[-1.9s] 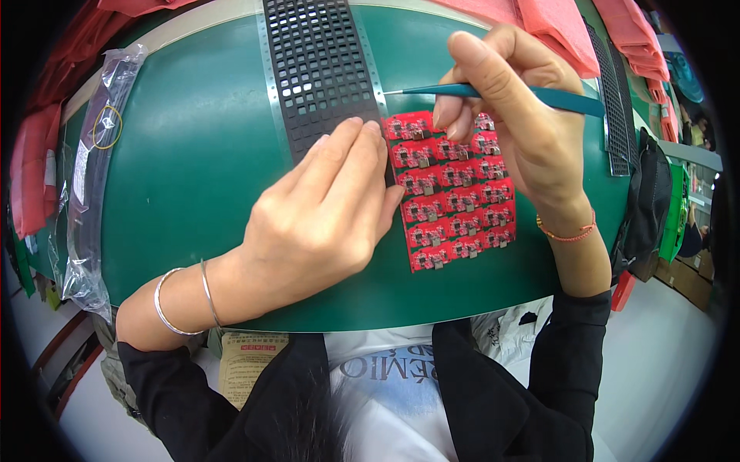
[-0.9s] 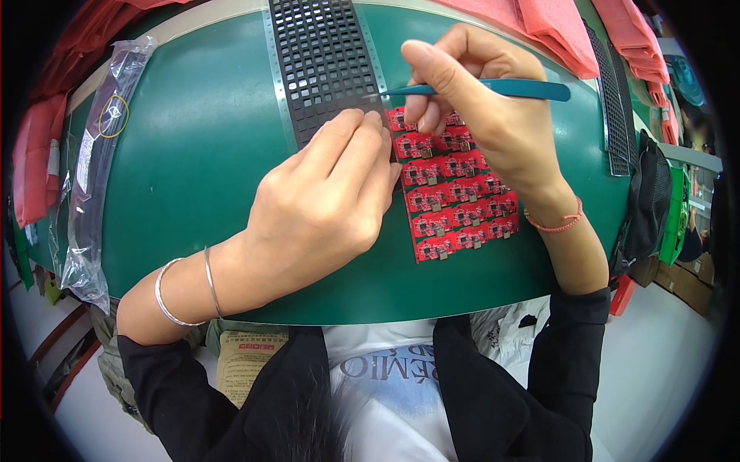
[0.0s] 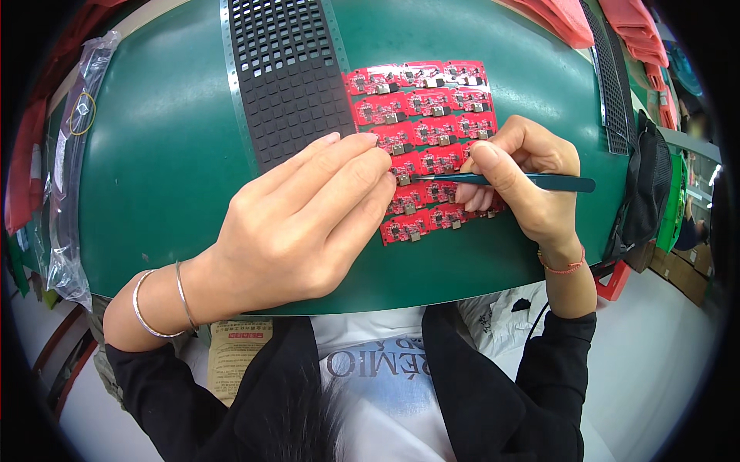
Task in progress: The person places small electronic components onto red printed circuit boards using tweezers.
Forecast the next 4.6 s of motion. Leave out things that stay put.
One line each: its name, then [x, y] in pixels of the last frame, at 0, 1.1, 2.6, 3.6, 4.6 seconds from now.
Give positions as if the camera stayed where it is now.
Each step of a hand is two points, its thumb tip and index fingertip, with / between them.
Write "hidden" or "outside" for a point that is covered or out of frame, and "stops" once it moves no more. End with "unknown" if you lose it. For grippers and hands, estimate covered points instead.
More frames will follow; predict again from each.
teal tweezers: [506, 180] [525, 135] [553, 143] [435, 28] [555, 165]
left hand: [357, 199]/[379, 178] [370, 212]/[388, 150] [371, 202]/[389, 145] [346, 149]/[350, 111] [398, 206]/[422, 162]
right hand: [469, 152]/[478, 167] [486, 89]/[492, 123] [524, 106]/[529, 129] [348, 11]/[375, 41] [529, 142]/[532, 150]

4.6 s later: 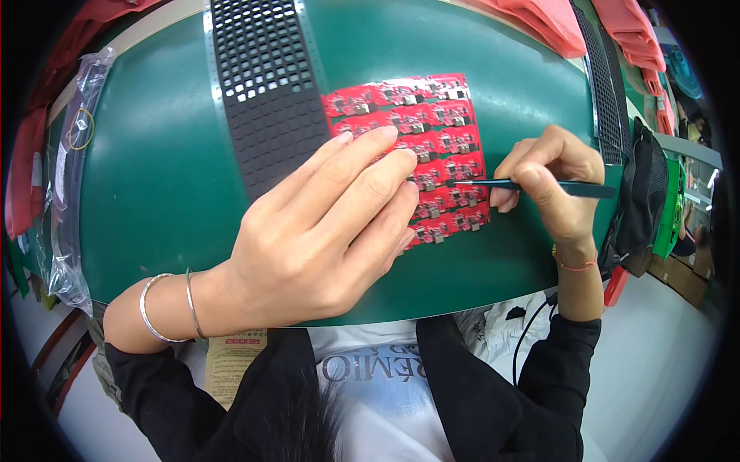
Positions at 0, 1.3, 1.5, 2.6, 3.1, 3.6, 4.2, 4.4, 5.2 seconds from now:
teal tweezers: [536, 186] [525, 190] [545, 173] [370, 54] [431, 29] [536, 193] [536, 194] [535, 195] [373, 44]
small black pad: hidden hidden hidden hidden [314, 48] [456, 188] [455, 189] [455, 189] hidden
left hand: [381, 227]/[402, 186] [388, 212]/[423, 179] [384, 232]/[415, 187] [303, 192]/[281, 129] [302, 189]/[287, 127] [411, 235]/[435, 183] unknown
right hand: [510, 163]/[514, 171] [484, 170]/[492, 178] [513, 140]/[514, 160] [293, 48]/[324, 72] [393, 3]/[392, 31] [508, 175]/[517, 185] [503, 175]/[514, 186] [503, 175]/[514, 188] [279, 41]/[318, 67]

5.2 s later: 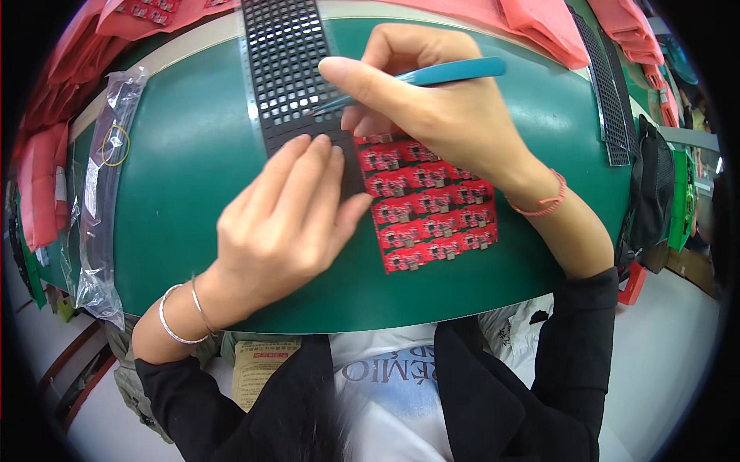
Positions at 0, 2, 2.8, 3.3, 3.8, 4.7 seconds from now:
teal tweezers: [413, 79] [502, 247] [494, 239] [504, 229] [391, 85] [385, 83]
left hand: [344, 194]/[327, 160] [367, 253]/[386, 232] [364, 249]/[390, 225] [373, 262]/[404, 235] [333, 205]/[333, 170] [327, 204]/[336, 170]
right hand: [331, 74]/[364, 98] [471, 236]/[480, 239] [459, 231]/[470, 231] [468, 212]/[479, 222] [326, 71]/[350, 99] [320, 75]/[343, 99]

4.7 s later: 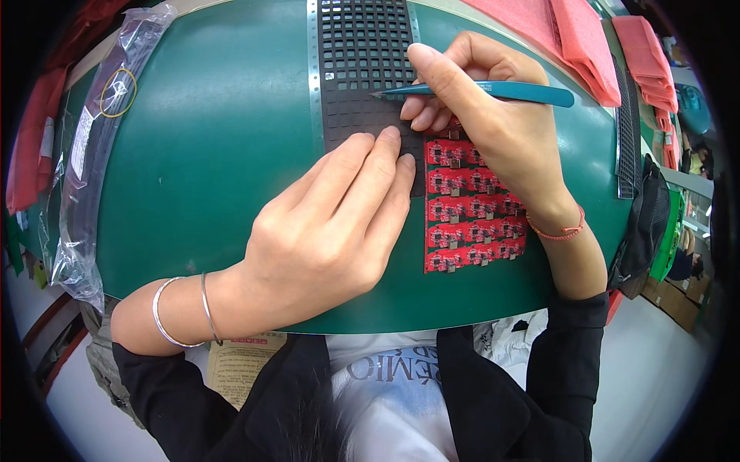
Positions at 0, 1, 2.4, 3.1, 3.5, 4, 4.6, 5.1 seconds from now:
teal tweezers: [481, 89] [556, 248] [580, 224] [478, 87] [476, 89] [536, 111] [581, 242] [580, 242]
small black pad: [376, 95] [491, 238] hidden hidden hidden hidden hidden hidden
left hand: [375, 198]/[398, 164] [435, 261]/[467, 237] [447, 257]/[481, 229] [387, 190]/[405, 154] [385, 190]/[400, 155] [394, 195]/[402, 152] [482, 239]/[517, 218] [484, 236]/[517, 217]
right hand: [414, 59]/[427, 91] [538, 234]/[540, 238] [566, 195]/[563, 213] [414, 54]/[426, 90] [410, 57]/[423, 89] [449, 69]/[456, 82] [561, 223]/[559, 231] [562, 224]/[561, 232]

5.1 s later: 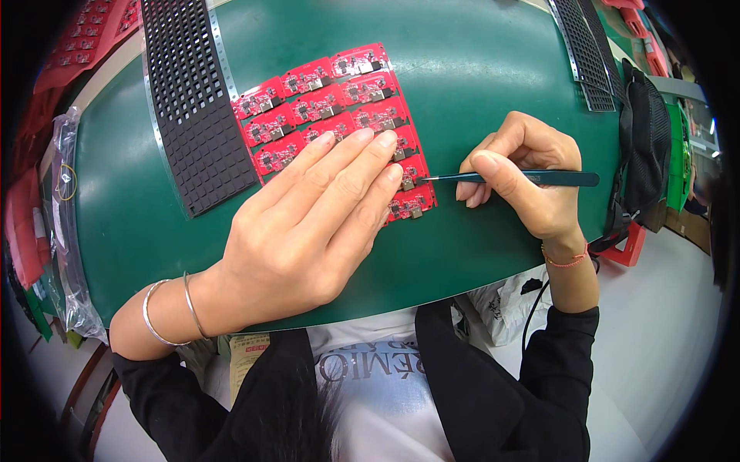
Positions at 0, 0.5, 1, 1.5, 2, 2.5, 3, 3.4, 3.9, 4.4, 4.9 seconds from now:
teal tweezers: [513, 177] [512, 178] [512, 178] [512, 173] [248, 27] [202, 62] [201, 61] [325, 113] [437, 231] [431, 232] [430, 232]
small black pad: [420, 181] [418, 180] [419, 180] hidden hidden hidden hidden hidden hidden hidden [416, 198]
small black pad: hidden hidden hidden hidden hidden hidden hidden [237, 167] [342, 237] stops
left hand: [360, 204]/[387, 168] [359, 203]/[386, 167] [359, 205]/[393, 171] [356, 216]/[399, 176] [214, 174]/[202, 148] [216, 189]/[202, 157] [218, 183]/[202, 164] [214, 190]/[209, 161] [303, 260]/[307, 239] [303, 251]/[306, 237] [302, 250]/[308, 238]
right hand: [470, 158]/[481, 170] [466, 158]/[480, 171] [464, 161]/[479, 172] [469, 150]/[482, 166] [165, 55]/[212, 71] [151, 84]/[187, 92] [150, 92]/[182, 95] [268, 87]/[321, 107] [390, 223]/[407, 223] stops

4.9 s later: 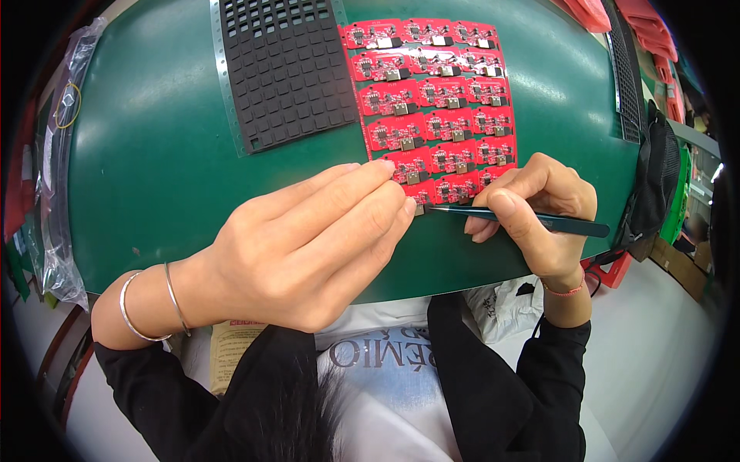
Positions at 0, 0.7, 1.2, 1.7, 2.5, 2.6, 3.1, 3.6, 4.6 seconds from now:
teal tweezers: [523, 216] [520, 218] [533, 211] outside outside outside [558, 208] [559, 206] [590, 102]
small black pad: hidden hidden hidden hidden hidden [223, 3] [476, 201] [477, 198] hidden
left hand: [376, 216]/[399, 202] [378, 217]/[401, 203] [371, 231]/[408, 205] [306, 144]/[311, 93] [305, 145]/[322, 95] [303, 141]/[317, 92] [419, 228]/[448, 205] [416, 210]/[447, 196] [355, 179]/[388, 130]
right hand: [485, 198]/[495, 207] [482, 199]/[494, 206] [499, 182]/[509, 195] outside/[312, 2] outside/[290, 1] outside [534, 192]/[538, 197] [525, 187]/[532, 194] [550, 47]/[547, 87]

